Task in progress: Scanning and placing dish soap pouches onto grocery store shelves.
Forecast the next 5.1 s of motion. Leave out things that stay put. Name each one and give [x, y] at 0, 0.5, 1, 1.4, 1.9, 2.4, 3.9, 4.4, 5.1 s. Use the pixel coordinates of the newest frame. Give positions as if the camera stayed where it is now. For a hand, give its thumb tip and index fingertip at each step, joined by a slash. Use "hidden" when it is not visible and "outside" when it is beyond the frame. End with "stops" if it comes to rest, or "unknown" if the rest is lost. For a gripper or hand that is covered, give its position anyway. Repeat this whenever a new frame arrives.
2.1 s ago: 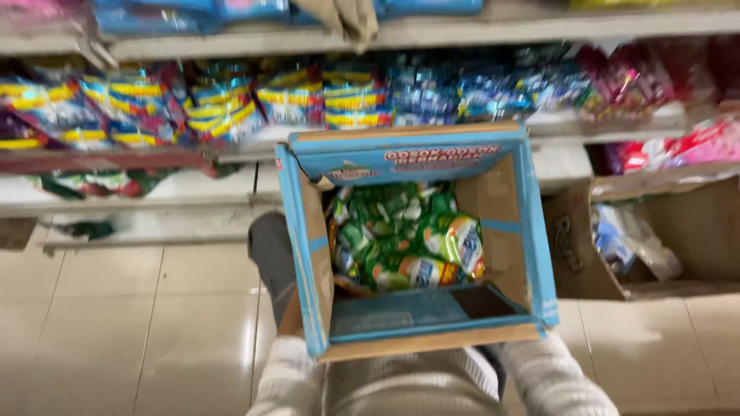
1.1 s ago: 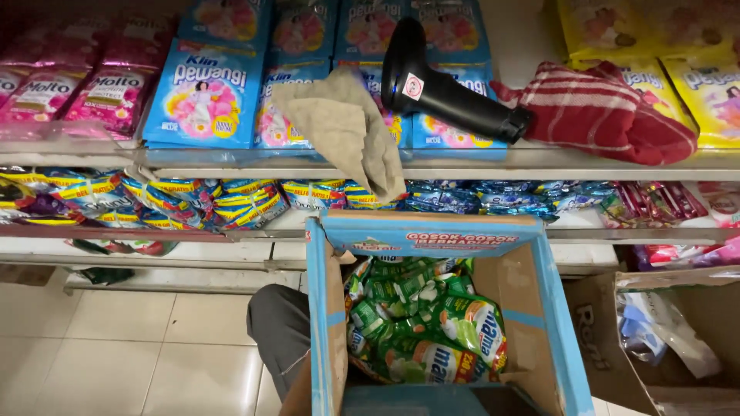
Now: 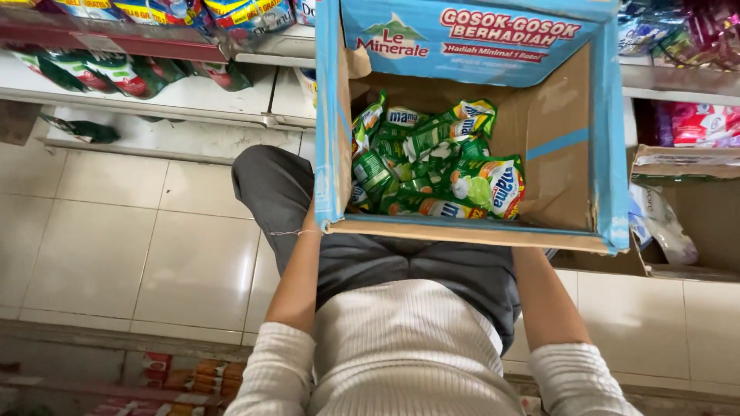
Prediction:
blue Le Minerale cardboard box: [468, 125] [457, 128] [459, 149] [461, 146] [465, 102] stops
green Mama Lemon dish soap pouch: [453, 128] [453, 128] [453, 128] [413, 152] [403, 154] [406, 56] [450, 99] [381, 120] [332, 202]
left hand: [336, 177]/[339, 169] [326, 207]/[329, 195] [331, 194]/[335, 198] [338, 191]/[341, 198] [319, 184]/[328, 183] [359, 120]/[329, 87] [404, 145]/[365, 33] [257, 142]/[361, 126] [281, 198]/[321, 177]
right hand: [504, 169]/[497, 156] [563, 213]/[549, 198] [614, 164]/[591, 149] [425, 149]/[421, 145] [427, 149]/[432, 146] [488, 56]/[480, 21] [510, 98]/[554, 70] [439, 153]/[370, 154] outside

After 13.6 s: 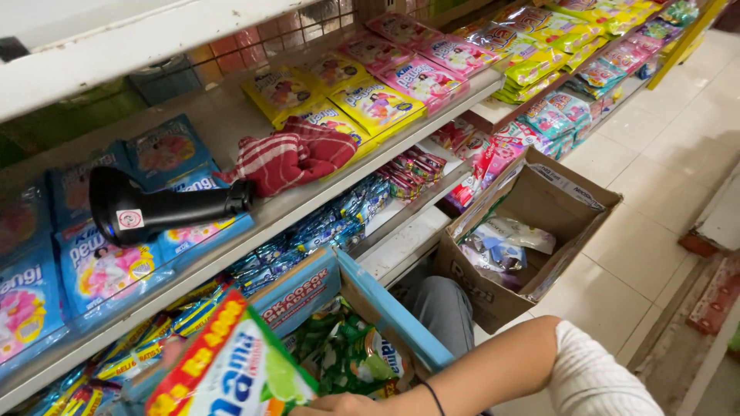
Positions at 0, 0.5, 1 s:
right hand: outside/[294, 412] [270, 394]/[244, 393] outside

